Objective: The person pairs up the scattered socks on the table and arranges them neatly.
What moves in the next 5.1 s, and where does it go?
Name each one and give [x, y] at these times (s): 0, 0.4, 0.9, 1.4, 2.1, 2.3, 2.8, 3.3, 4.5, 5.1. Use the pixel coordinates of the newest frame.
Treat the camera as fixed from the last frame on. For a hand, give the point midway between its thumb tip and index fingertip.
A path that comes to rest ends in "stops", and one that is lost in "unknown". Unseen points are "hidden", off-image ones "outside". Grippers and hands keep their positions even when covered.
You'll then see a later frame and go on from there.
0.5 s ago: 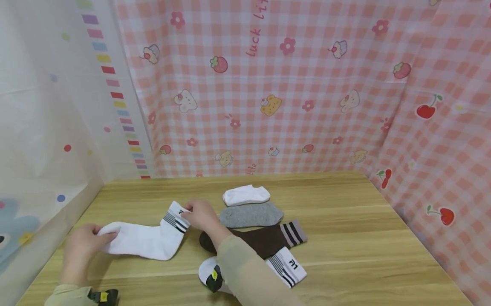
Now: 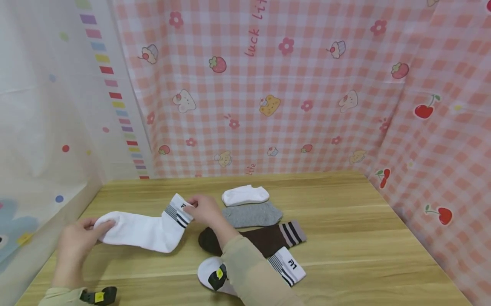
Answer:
white sock with black stripes: [149, 232] [152, 224] [157, 221] [169, 215] [184, 214] [190, 213] [211, 216] [227, 223] [249, 271] [251, 279]
left hand: [113, 219] [111, 213] [115, 212] [126, 205] [144, 203] [150, 201] [169, 203] [187, 209] [210, 252] [213, 260]
right hand: [188, 204] [192, 199] [199, 195] [211, 190] [226, 189] [232, 188] [247, 192] [264, 198] [284, 241] [286, 250]

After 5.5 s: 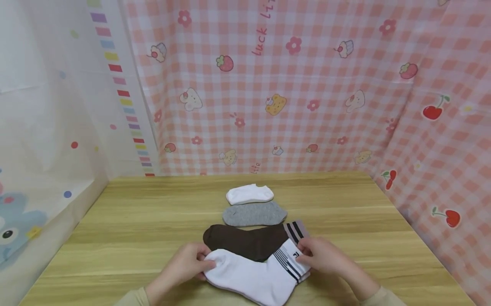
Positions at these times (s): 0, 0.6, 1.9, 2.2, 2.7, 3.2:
left hand: [215, 259] [208, 259] [201, 232] [211, 236] [224, 269] [220, 273]
right hand: [293, 254] [297, 257] [293, 235] [283, 249] [285, 259] [285, 262]

